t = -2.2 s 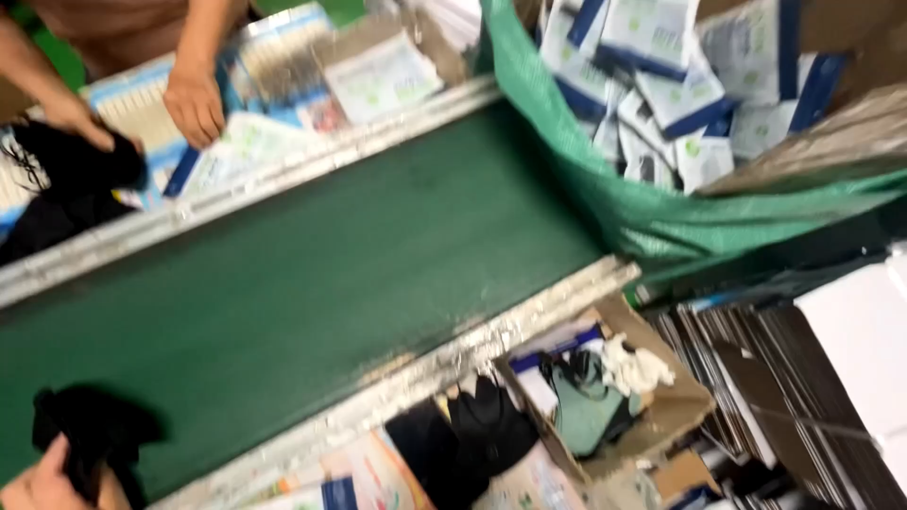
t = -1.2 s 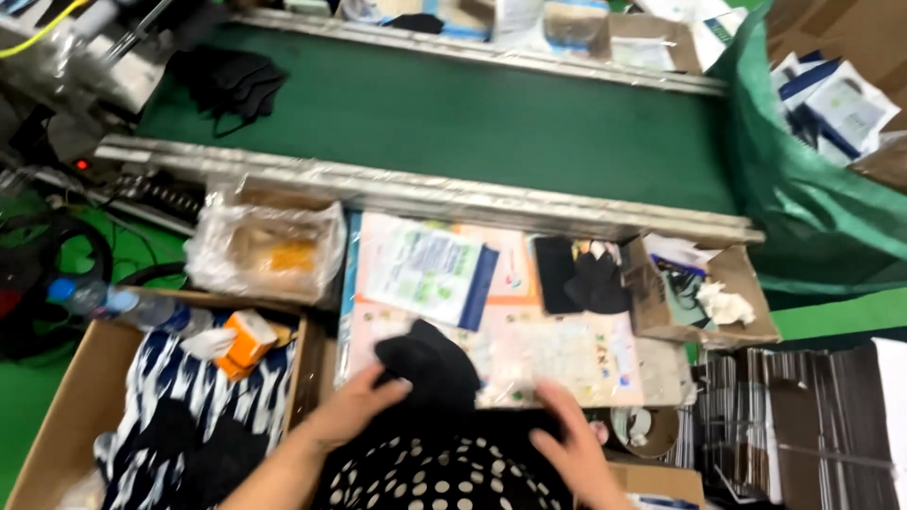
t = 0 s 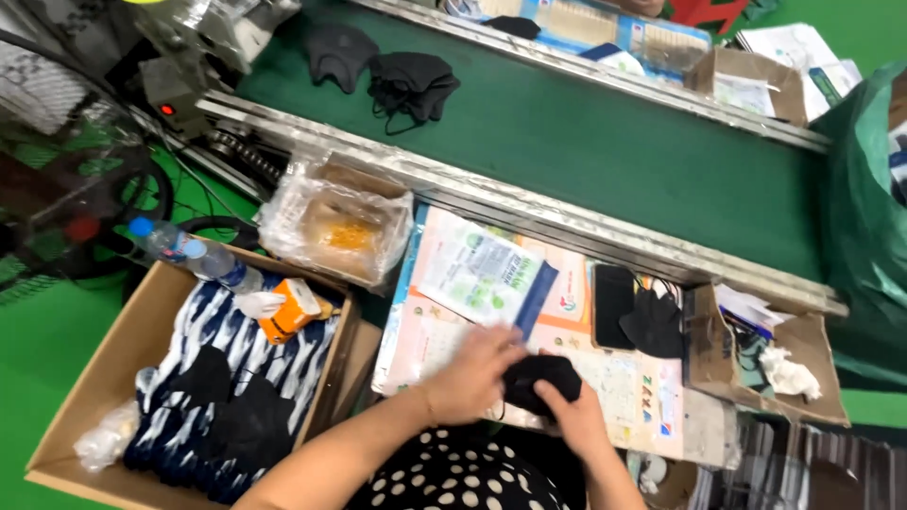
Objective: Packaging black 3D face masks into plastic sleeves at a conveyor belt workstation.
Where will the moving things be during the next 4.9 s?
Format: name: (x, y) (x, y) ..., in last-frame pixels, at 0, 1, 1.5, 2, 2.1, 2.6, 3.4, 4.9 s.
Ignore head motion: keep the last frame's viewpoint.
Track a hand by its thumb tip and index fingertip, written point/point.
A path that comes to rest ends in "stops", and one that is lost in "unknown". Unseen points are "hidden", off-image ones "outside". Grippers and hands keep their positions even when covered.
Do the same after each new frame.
stack of black masks: (541, 382) (562, 357) (542, 331) (528, 327) (527, 334) hidden hidden hidden
white and blue plastic sleeve: (486, 279) (464, 264) (488, 276) (493, 356) (477, 363) (492, 365) (502, 359) (513, 366)
left hand: (489, 376)/(515, 337) (514, 279)/(509, 275) (508, 322)/(498, 320) (504, 309)/(497, 295) (501, 306)/(495, 306) (506, 334)/(500, 323) (495, 345)/(500, 337) (506, 335)/(504, 319)
right hand: (541, 386)/(544, 368) (560, 382)/(568, 354) (538, 324)/(545, 315) (513, 356)/(519, 331) (514, 369)/(509, 348) (515, 358)/(521, 323) (511, 356)/(506, 337) (554, 360)/(558, 355)

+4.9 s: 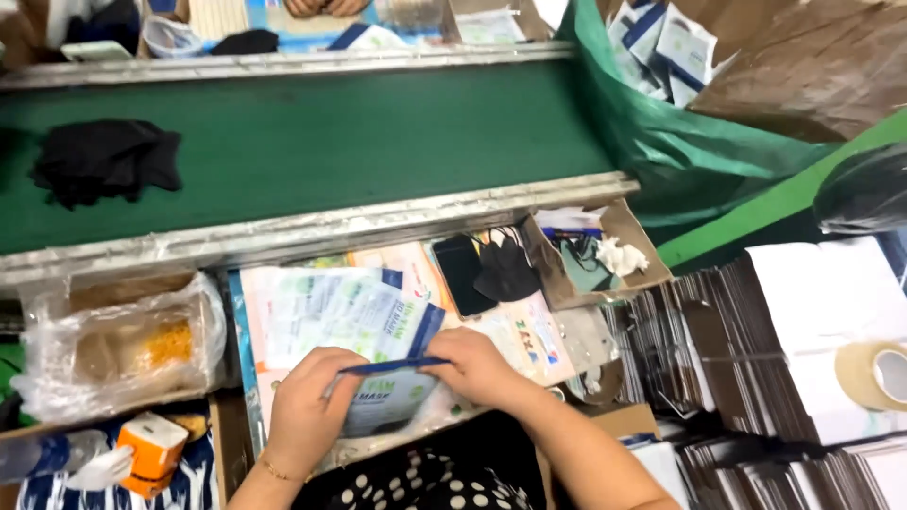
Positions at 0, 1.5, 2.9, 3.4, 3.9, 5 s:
stack of black masks: (106, 159) (210, 149) hidden (441, 316) (447, 306) (438, 340)
left hand: (363, 372)/(354, 358) (246, 181)/(229, 171) (440, 349)/(446, 306) (408, 338)/(387, 290) (431, 384)/(409, 341) (410, 363)/(424, 316)

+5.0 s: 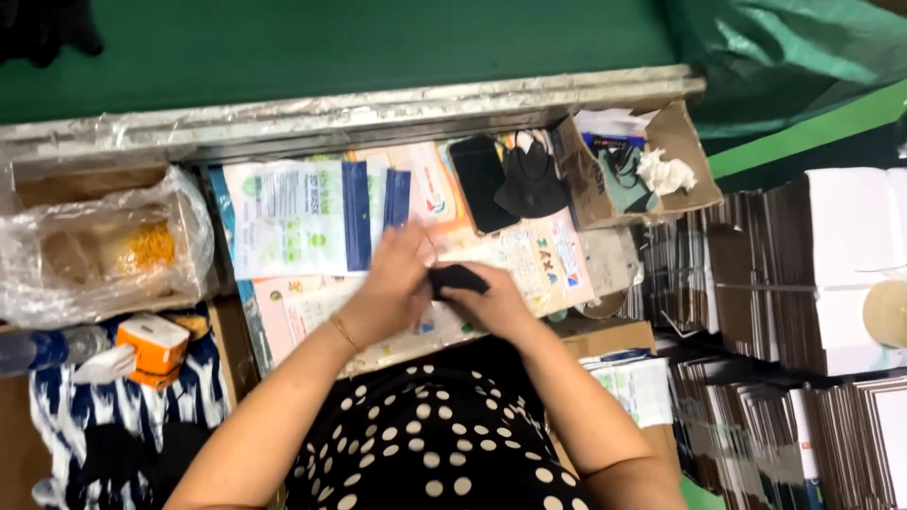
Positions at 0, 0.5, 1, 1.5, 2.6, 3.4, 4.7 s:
stack of black masks: (456, 279) (471, 275) (440, 284) (417, 239) hidden hidden hidden
white and blue plastic sleeve: (300, 217) (289, 221) (292, 214) (296, 251) (405, 314) (393, 334) hidden
left hand: (419, 288)/(435, 236) (368, 216)/(357, 199) (356, 198)/(344, 199) (376, 248)/(370, 247) (416, 272)/(415, 268) (401, 292)/(401, 289) (392, 240)/(375, 202)
right hand: (446, 293)/(441, 268) (476, 277)/(481, 263) (461, 303)/(448, 279) (415, 241)/(414, 226) (447, 281)/(436, 268) (428, 277)/(426, 273) (475, 236)/(469, 222)

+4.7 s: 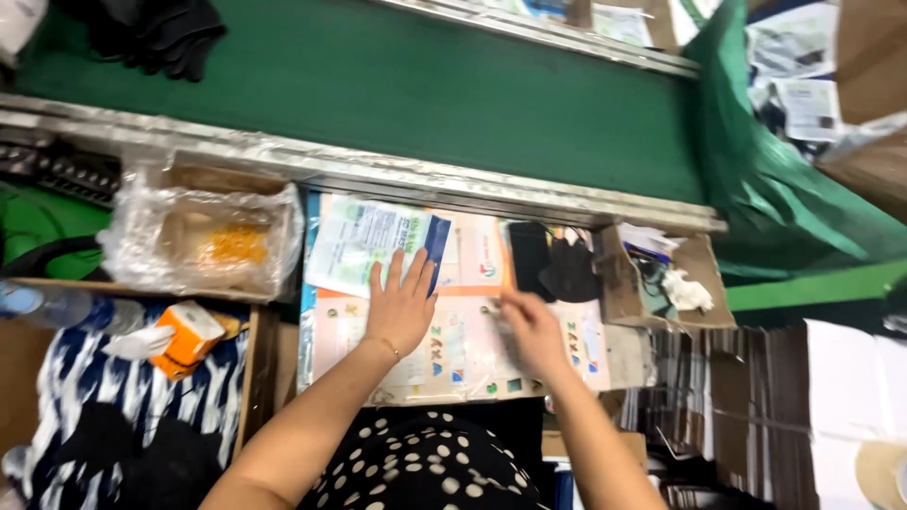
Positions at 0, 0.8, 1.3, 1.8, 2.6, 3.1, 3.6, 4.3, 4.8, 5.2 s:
stack of black masks: (156, 31) (156, 31) (293, 62) (476, 270) (489, 264) (518, 239) stops
single black mask: hidden hidden hidden hidden (468, 258) (454, 246) (457, 283) (478, 296) stops
left hand: (434, 298)/(428, 263) (349, 144)/(337, 115) (285, 92)/(291, 68) (436, 310)/(458, 280) (440, 273)/(420, 241) (435, 260)/(424, 257) (422, 292)/(423, 294) (386, 263)/(391, 269) (357, 255)/(384, 251) (372, 282)/(395, 260)
right hand: (507, 310)/(504, 297) (487, 338)/(488, 329) (486, 339)/(487, 330) (522, 301)/(519, 295) (494, 297)/(497, 292) (491, 296)/(499, 276) (522, 275)/(518, 276) (588, 282)/(577, 283) (584, 280)/(572, 281) (575, 281)/(563, 283)

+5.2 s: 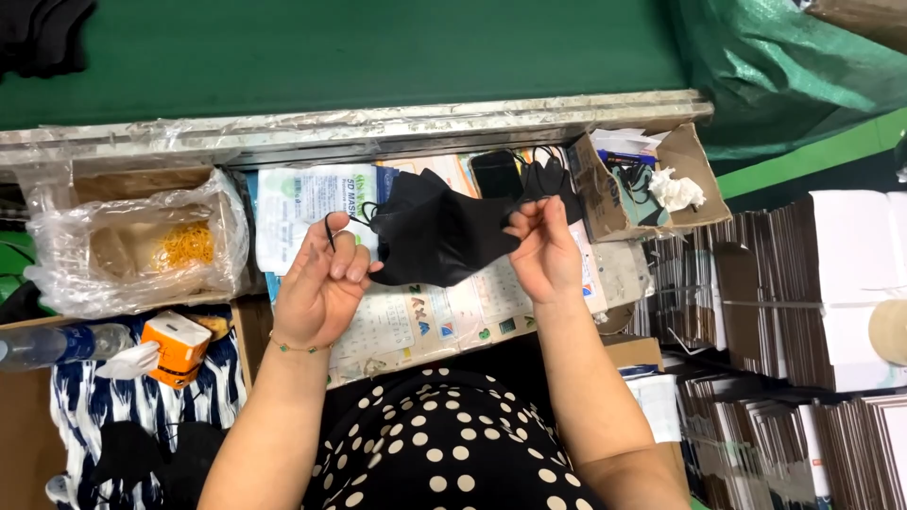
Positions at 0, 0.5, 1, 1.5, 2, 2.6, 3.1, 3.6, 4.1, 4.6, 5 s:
stack of black masks: (418, 187) (418, 187) (418, 187) (418, 187) (418, 187) (418, 187) (418, 187) (418, 187) (416, 224) (409, 265) (435, 271)
single black mask: (442, 238) (400, 261) (410, 259) (417, 244) (427, 247) (439, 217) (461, 97) (438, 224) hidden hidden hidden
left hand: (323, 251)/(345, 221) (294, 247)/(333, 223) (372, 255)/(345, 203) (369, 248)/(343, 199) (386, 247)/(360, 195) (380, 228)/(344, 180) (342, 142)/(233, 87) (406, 233)/(385, 202) (425, 291)/(405, 253) (430, 288)/(418, 213) (423, 297)/(435, 274)
right hand: (558, 202)/(544, 207) (432, 267)/(439, 226) (445, 256)/(446, 239) (465, 235)/(476, 198) (472, 232)/(481, 192) (504, 216)/(541, 175) (630, 278)/(738, 96) (452, 237)/(444, 212) (429, 232)/(460, 189) (435, 283)/(443, 223) (457, 257)/(445, 241)

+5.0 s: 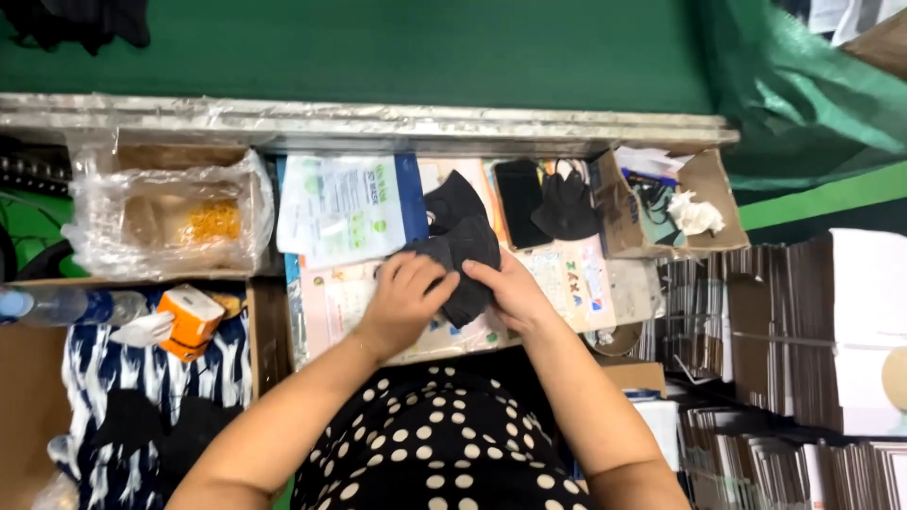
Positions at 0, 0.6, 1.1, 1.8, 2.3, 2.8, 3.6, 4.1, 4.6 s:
stack of black masks: (461, 272) (489, 340) (483, 277) (582, 317) (463, 256) (486, 282) (486, 251) (472, 251) hidden
white and blue plastic sleeve: (351, 207) (351, 207) (351, 207) (345, 214) (343, 205) (360, 210) (427, 279) (429, 304) (440, 279)
left hand: (437, 300)/(451, 278) (452, 262)/(456, 226) (473, 249)/(486, 251) (397, 233)/(404, 211) (417, 223)/(412, 216) (432, 216)/(420, 217) (297, 105)/(260, 73) (426, 232)/(420, 236) (415, 227)/(413, 227)
right hand: (474, 263)/(462, 246) (502, 343)/(481, 323) (508, 300)/(501, 275) (502, 284)/(510, 272) (477, 280)/(466, 248) (478, 291)/(463, 269) (473, 278)/(468, 265) (477, 274)/(464, 266) (459, 299)/(449, 267)

